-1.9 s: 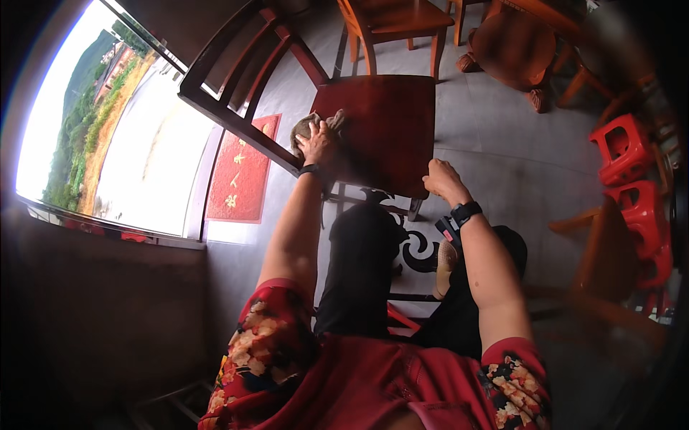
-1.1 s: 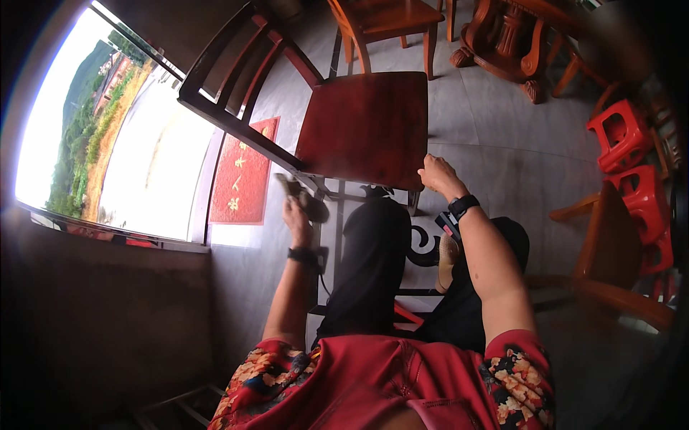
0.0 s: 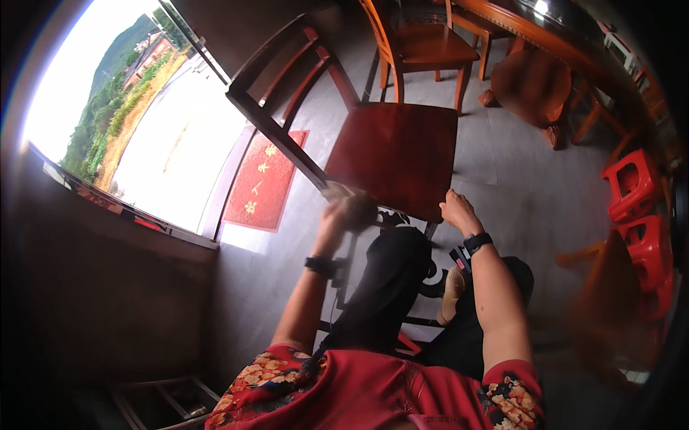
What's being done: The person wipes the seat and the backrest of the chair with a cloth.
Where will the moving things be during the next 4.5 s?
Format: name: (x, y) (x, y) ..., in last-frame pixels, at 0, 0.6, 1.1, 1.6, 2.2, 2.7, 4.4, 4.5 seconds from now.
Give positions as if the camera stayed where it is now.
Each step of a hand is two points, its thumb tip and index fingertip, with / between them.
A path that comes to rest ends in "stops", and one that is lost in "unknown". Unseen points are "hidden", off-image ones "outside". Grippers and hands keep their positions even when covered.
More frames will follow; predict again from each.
grey-brown cloth: (353, 209) (253, 97) (312, 152) (290, 166) (283, 119) (324, 179) (295, 127) (288, 113)
dark red wooden chair: (371, 148) (363, 145) (371, 148) (372, 148) (371, 151) (371, 150) (381, 135) (381, 135)
left hand: (347, 204)/(352, 199) (270, 108)/(239, 97) (320, 147)/(310, 139) (293, 165)/(295, 160) (292, 131)/(283, 125) (331, 182)/(328, 174) (304, 143)/(289, 121) (297, 134)/(285, 112)

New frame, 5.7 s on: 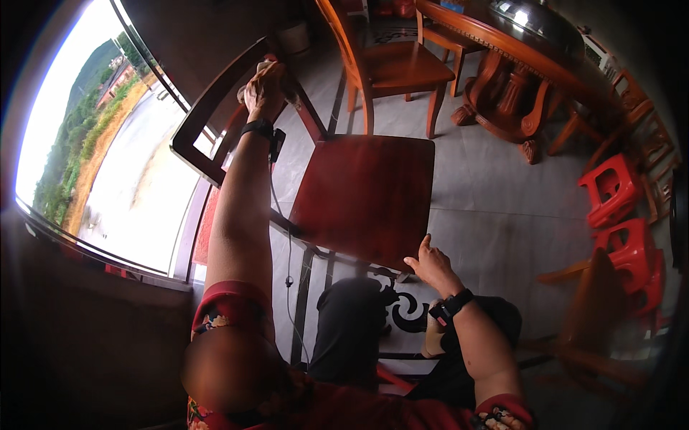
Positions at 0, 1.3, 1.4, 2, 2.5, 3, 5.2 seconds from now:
grey-brown cloth: (262, 80) (319, 196) (358, 213) (394, 231) (411, 252) (395, 232) (431, 211)
dark red wooden chair: (339, 183) (339, 183) (339, 183) (339, 183) (339, 183) (339, 183) (329, 212)
left hand: (279, 80)/(281, 69) (315, 194)/(325, 181) (332, 206)/(349, 190) (376, 205)/(388, 195) (394, 223)/(399, 201) (401, 224)/(406, 216) (317, 275)/(321, 269)
right hand: (406, 260)/(430, 235) (399, 251)/(419, 228) (400, 244)/(414, 232) (416, 232)/(401, 218) (416, 240)/(404, 230) (415, 220)/(404, 211) (422, 216)/(433, 222)

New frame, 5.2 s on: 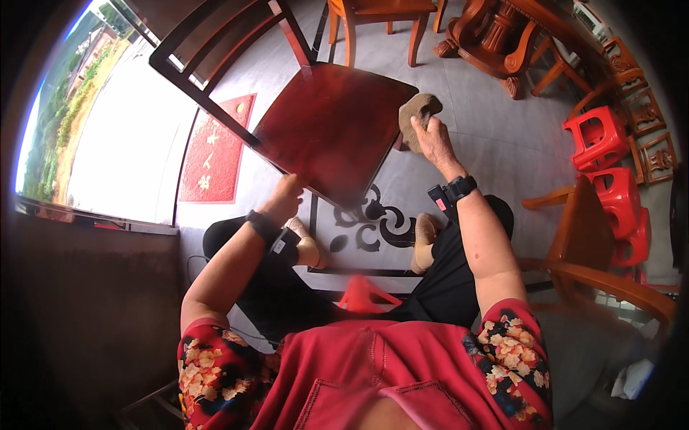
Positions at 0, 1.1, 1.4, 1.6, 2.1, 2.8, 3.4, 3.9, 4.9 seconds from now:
grey-brown cloth: (418, 114) (392, 103) (345, 168) (344, 168) (392, 114) (321, 124) (351, 175) (403, 98) (363, 168)
left hand: (306, 180)/(310, 174) (316, 155)/(313, 141) (313, 153)/(314, 140) (310, 148)/(313, 135) (320, 154)/(327, 146) (329, 175)/(336, 169) (307, 147)/(313, 140) (317, 152)/(324, 143) (311, 161)/(320, 136)
right hand: (409, 117)/(420, 126) (379, 120)/(384, 101) (345, 197)/(333, 173) (347, 198)/(336, 172) (392, 133)/(392, 111) (320, 150)/(307, 130) (372, 199)/(346, 182) (408, 114)/(401, 93) (376, 198)/(354, 174)

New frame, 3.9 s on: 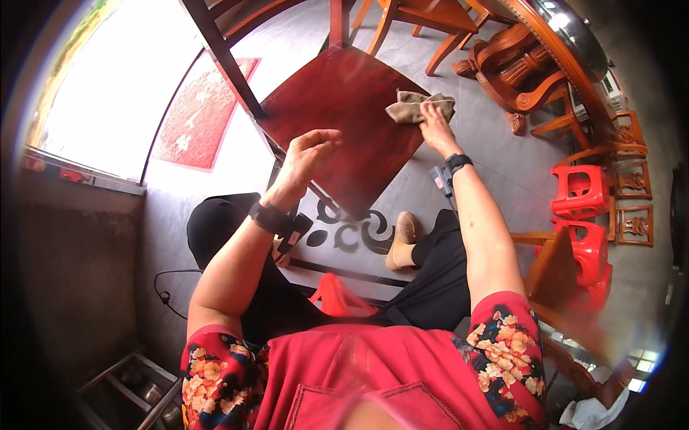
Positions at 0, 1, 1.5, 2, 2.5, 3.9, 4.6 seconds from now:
grey-brown cloth: (421, 107) (370, 170) (369, 164) (376, 138) stops
left hand: (330, 143)/(339, 135) (320, 150)/(335, 125) (334, 131)/(340, 129) (329, 138)/(330, 128) (329, 142)/(331, 132) (341, 149)/(342, 139) (345, 152)/(349, 136)
right hand: (421, 125)/(420, 102) (375, 204)/(359, 175) (368, 192)/(358, 162) (374, 165)/(367, 135) (374, 164)/(367, 136) (372, 165)/(367, 137) (367, 167)/(360, 141)

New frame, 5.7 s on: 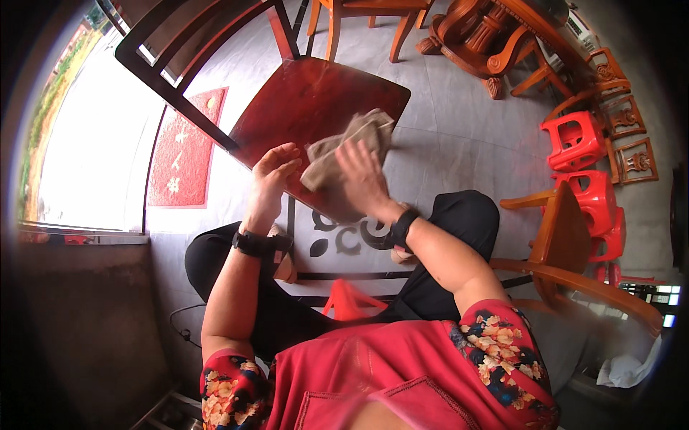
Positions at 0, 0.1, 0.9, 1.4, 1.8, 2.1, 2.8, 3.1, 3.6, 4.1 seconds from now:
grey-brown cloth: (349, 147) (362, 132) (334, 187) (363, 134) (339, 168) (334, 177) (340, 162) (331, 172) (347, 143) (366, 129)
left hand: (294, 161)/(295, 146) (296, 166)/(298, 146) (300, 165)/(308, 142) (301, 163)/(308, 147) (282, 178)/(293, 152) (289, 179)/(304, 149) (283, 177)/(293, 154) (288, 178)/(299, 154) stops
right hand: (346, 181)/(339, 150) (359, 159)/(357, 130) (343, 222)/(322, 202) (359, 163)/(352, 136) (341, 206)/(327, 178) (336, 214)/(322, 186) (342, 196)/(328, 168) (334, 208)/(319, 180) (345, 181)/(334, 153) (366, 153)/(356, 127)

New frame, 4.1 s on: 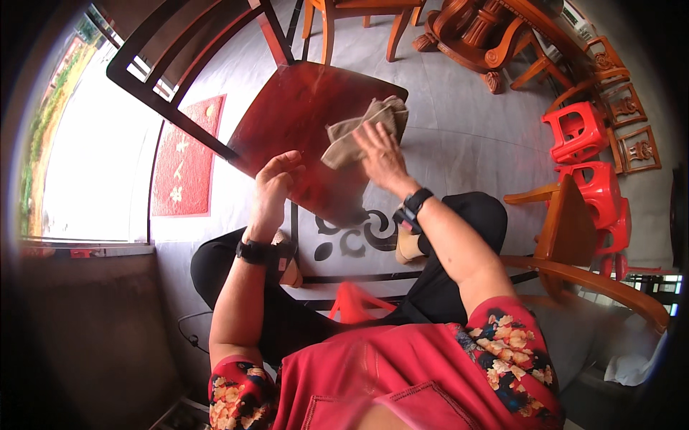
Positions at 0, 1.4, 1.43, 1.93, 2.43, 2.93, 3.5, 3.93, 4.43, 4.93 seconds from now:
grey-brown cloth: (365, 131) (382, 121) (383, 119) (372, 139) (356, 161) (395, 88) (346, 186) (363, 205) (371, 171) (391, 145)
left hand: (288, 180)/(297, 156) (297, 175)/(306, 151) (296, 176)/(305, 151) (288, 181)/(301, 152) (296, 185)/(312, 155) (292, 191)/(309, 160) (299, 182)/(314, 153) (295, 180)/(310, 152) (308, 179)/(316, 156) (299, 198)/(315, 167)
right hand: (366, 156)/(356, 130) (381, 134)/(393, 113) (383, 131)/(395, 110) (370, 160)/(387, 137) (359, 177)/(372, 152) (398, 100)/(409, 82) (347, 207)/(368, 181) (348, 218)/(353, 197) (362, 179)/(362, 163) (374, 154)/(376, 149)

